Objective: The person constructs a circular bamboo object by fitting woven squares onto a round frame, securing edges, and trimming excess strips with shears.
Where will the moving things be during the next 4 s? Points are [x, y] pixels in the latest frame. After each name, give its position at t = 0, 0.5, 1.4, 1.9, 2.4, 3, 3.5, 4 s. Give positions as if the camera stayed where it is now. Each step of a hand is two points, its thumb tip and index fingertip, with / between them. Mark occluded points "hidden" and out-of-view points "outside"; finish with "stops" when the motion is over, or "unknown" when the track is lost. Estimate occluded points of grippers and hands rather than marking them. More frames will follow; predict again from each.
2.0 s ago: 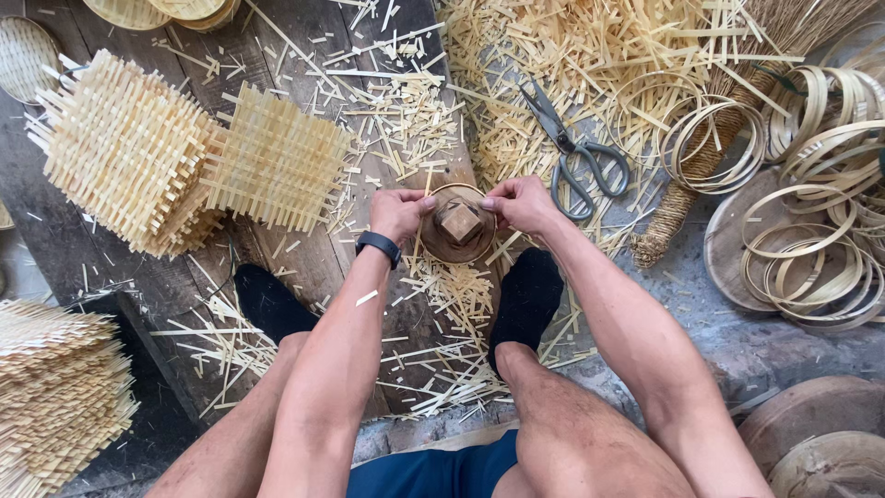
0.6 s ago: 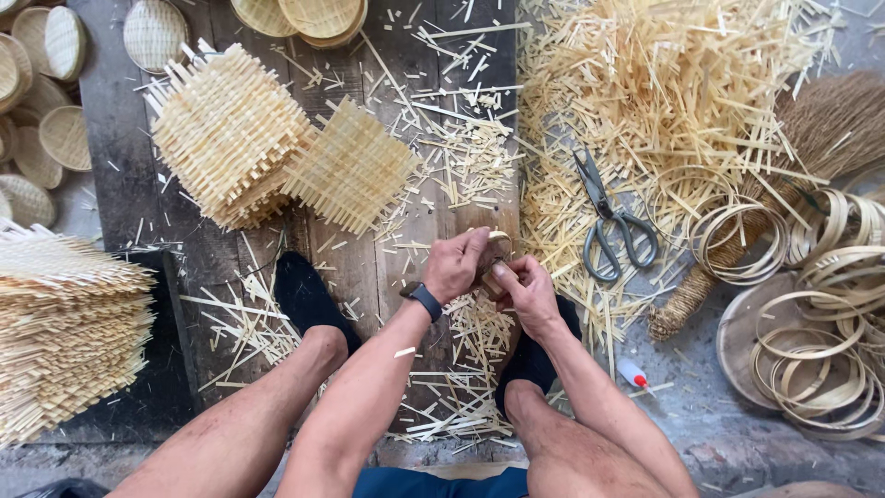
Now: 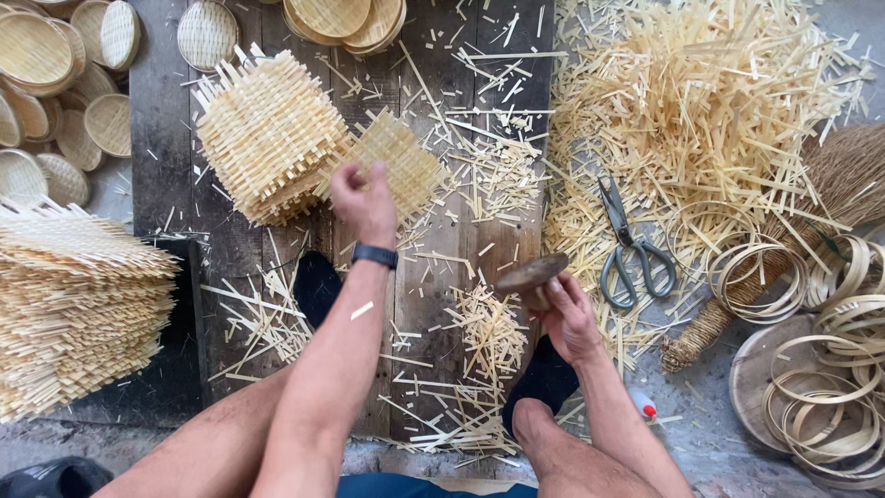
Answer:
round wooden mold with square handle: [531, 277] [501, 281] hidden hidden hidden hidden hidden hidden
woven bamboo mat: [391, 166] [403, 174] [484, 252] [497, 251] stops
thin bamboo ring: hidden hidden hidden [772, 273] [769, 278] [592, 299] [542, 350] [548, 298]
left hand: [376, 164]/[354, 166] [370, 208]/[367, 198] [447, 253]/[442, 245] [425, 232]/[405, 212] [409, 211]/[392, 194] [561, 252]/[572, 247] [525, 235]/[520, 291] [491, 235]/[507, 255]
right hand: [552, 287]/[544, 274] [515, 316]/[513, 281] [521, 262]/[522, 264] [714, 281]/[744, 280] [722, 303]/[722, 292] [608, 289]/[647, 256] [547, 301]/[535, 276] [611, 293]/[580, 296]

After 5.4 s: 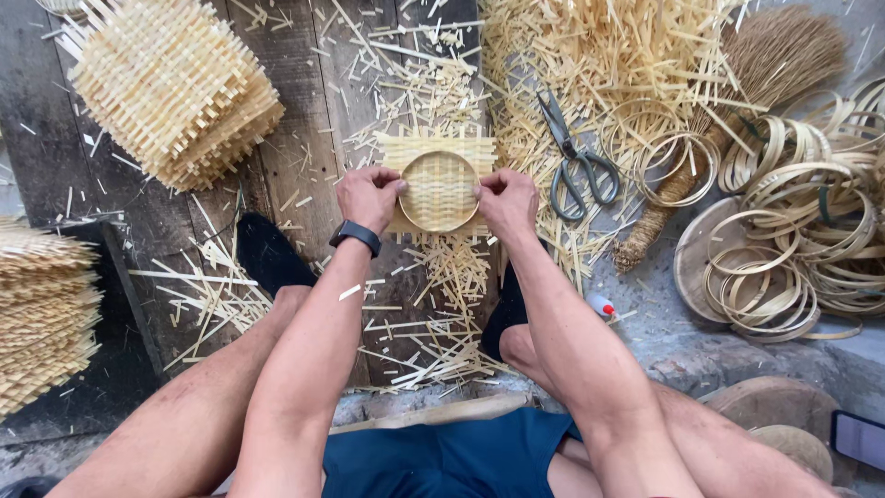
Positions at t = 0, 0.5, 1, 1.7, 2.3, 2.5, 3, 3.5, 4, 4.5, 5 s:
round wooden mold with square handle: hidden hidden hidden hidden hidden hidden hidden [443, 163] [434, 211] [430, 180] [440, 183]
woven bamboo mat: [438, 185] [438, 185] [438, 185] [443, 196] [441, 195] [436, 200] [436, 207] [450, 160] [439, 201] [434, 171] [443, 173]
thin bamboo ring: [440, 191] [442, 193] [444, 196] [442, 202] [442, 200] [438, 204] [437, 207] [447, 159] [436, 206] [432, 178] [441, 181]
metal shears: [573, 155] [573, 155] [573, 155] [573, 155] [573, 155] [573, 155] [573, 155] [573, 155] [544, 181] [536, 243] [507, 227]
left hand: [400, 185]/[396, 176] [404, 186]/[399, 186] [404, 187]/[399, 180] [442, 160]/[442, 156] [441, 158]/[436, 160] [438, 158]/[435, 158] [413, 167]/[412, 170] [429, 176]/[420, 168] [443, 239]/[439, 189] [444, 197]/[422, 158] [462, 199]/[432, 177]
right hand: [476, 190]/[481, 187] [481, 191]/[484, 185] [478, 192]/[486, 187] [431, 233]/[426, 251] [464, 177]/[471, 186] [459, 176]/[467, 183] [462, 181]/[470, 200] [650, 187]/[667, 180] [548, 229]/[568, 202] [521, 266]/[548, 254] [510, 248]/[532, 249]

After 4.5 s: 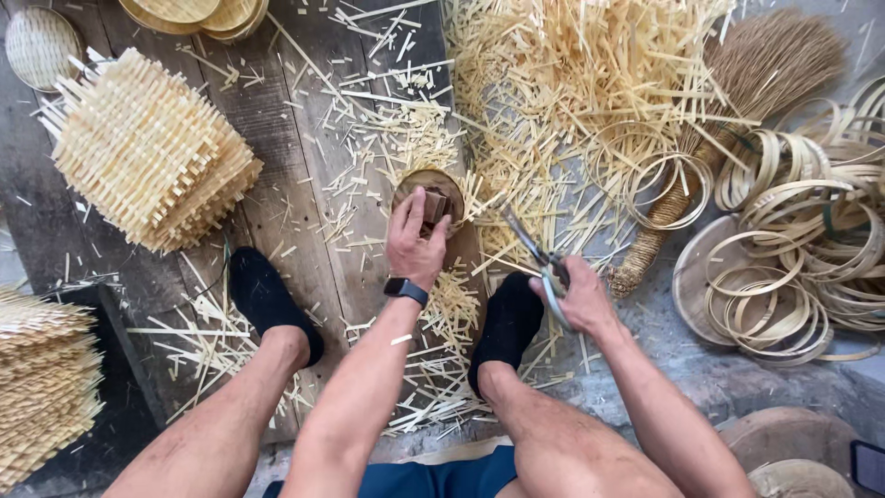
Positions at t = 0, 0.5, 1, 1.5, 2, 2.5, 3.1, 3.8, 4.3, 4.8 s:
round wooden mold with square handle: [430, 203] [441, 205] [444, 205] [453, 206] [457, 216] [449, 214] [443, 213] [444, 218] [445, 220] [450, 223]
woven bamboo mat: [430, 198] [440, 199] [443, 198] [454, 199] [459, 210] [451, 207] [445, 209] [446, 214] [446, 217] [452, 221]
thin bamboo ring: [430, 202] [440, 204] [444, 203] [455, 204] [461, 214] [452, 212] [447, 212] [446, 216] [447, 219] [452, 221]
metal shears: [543, 260] [514, 244] [520, 215] [525, 209] [519, 209] [515, 209] [527, 211] [515, 213] [527, 209] [541, 197]
left hand: [446, 218]/[419, 183] [465, 219]/[431, 200] [461, 222]/[432, 193] [461, 226]/[444, 196] [447, 237]/[463, 204] [452, 236]/[459, 200] [452, 234]/[458, 199] [443, 235]/[454, 199] [442, 237]/[462, 221] [450, 236]/[451, 204]
right hand: [530, 283]/[559, 268] [518, 263]/[543, 263] [544, 226]/[560, 222] [547, 221]/[568, 212] [536, 227]/[561, 212] [543, 218]/[557, 213] [545, 226]/[571, 221] [537, 222]/[557, 217] [546, 222]/[564, 223] [548, 223]/[573, 215]

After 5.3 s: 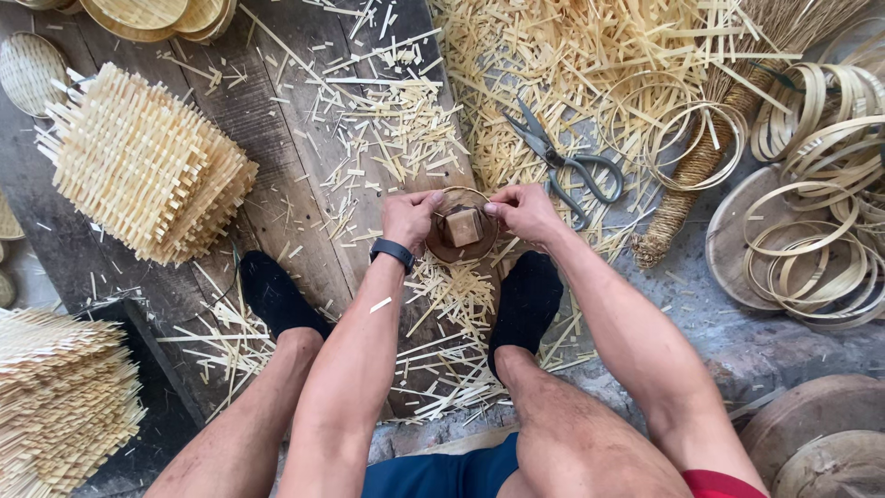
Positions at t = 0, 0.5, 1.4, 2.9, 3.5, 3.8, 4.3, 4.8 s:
round wooden mold with square handle: [462, 228] [451, 225] [446, 246] [418, 231] [416, 227] [414, 225] hidden hidden
woven bamboo mat: [462, 224] [451, 228] [429, 241] outside stops
thin bamboo ring: [462, 224] [451, 228] [431, 239] outside stops
woven bamboo mat: hidden hidden [112, 176] [102, 170] [163, 188] [236, 177] [413, 228] [407, 231]
woven bamboo mat: hidden hidden hidden hidden [192, 186] [199, 192] [214, 203] [214, 203]
left hand: [440, 192]/[438, 192] [414, 218]/[430, 219] [407, 215]/[423, 215] [155, 207]/[161, 211] [176, 223]/[165, 234] [196, 210]/[188, 218] [391, 237]/[366, 219] [388, 238]/[375, 220]
right hand: [486, 207]/[487, 208] [484, 227]/[482, 231] [458, 255]/[465, 244] [458, 235]/[456, 245] [459, 233]/[457, 242] [471, 213]/[467, 211] [453, 227]/[461, 220] [449, 233]/[463, 222]

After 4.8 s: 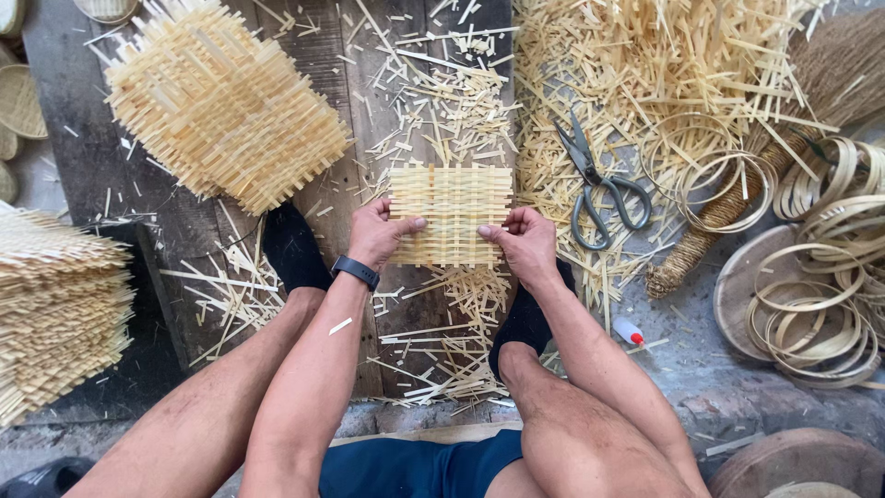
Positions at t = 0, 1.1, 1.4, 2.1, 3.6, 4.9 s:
thin bamboo ring: [727, 191] outside [754, 268] [512, 404] [475, 217] [482, 212]
left hand: [420, 223]/[410, 204] [490, 213]/[490, 201] [610, 242]/[636, 232] [501, 193]/[534, 280] [425, 173]/[435, 180] [448, 201]/[441, 196]
right hand: [484, 229]/[498, 222] [875, 250]/[871, 248] [777, 316]/[759, 300] [532, 303]/[505, 293] [527, 194]/[528, 183] [520, 204]/[526, 198]

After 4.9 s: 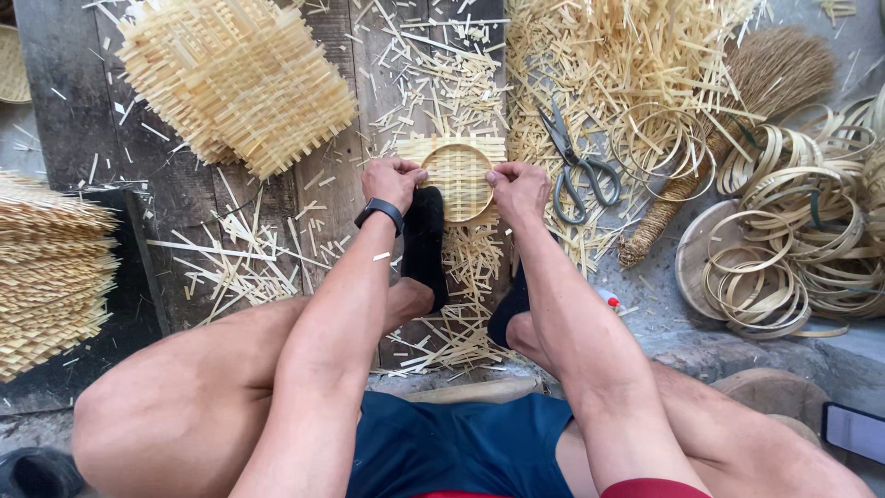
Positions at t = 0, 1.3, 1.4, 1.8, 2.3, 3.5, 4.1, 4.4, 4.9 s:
woven bamboo mat: [454, 176] [468, 179] [469, 179] [467, 185] [466, 184] [478, 200] stops
thin bamboo ring: [456, 183] [462, 188] [462, 187] [459, 191] [462, 190] [483, 203] stops
tied bundle of woven bamboo squares: [53, 274] [53, 274] [53, 274] [53, 274] [53, 274] outside outside outside outside
left hand: [424, 173]/[417, 168] [462, 146]/[463, 145] [462, 144]/[462, 143] [465, 144]/[458, 146] [465, 142]/[458, 143] outside [99, 148]/outside outside outside
right hand: [491, 174]/[497, 170] [451, 218]/[444, 234] [451, 217]/[444, 232] [469, 200]/[469, 218] [494, 160]/[497, 173] unknown

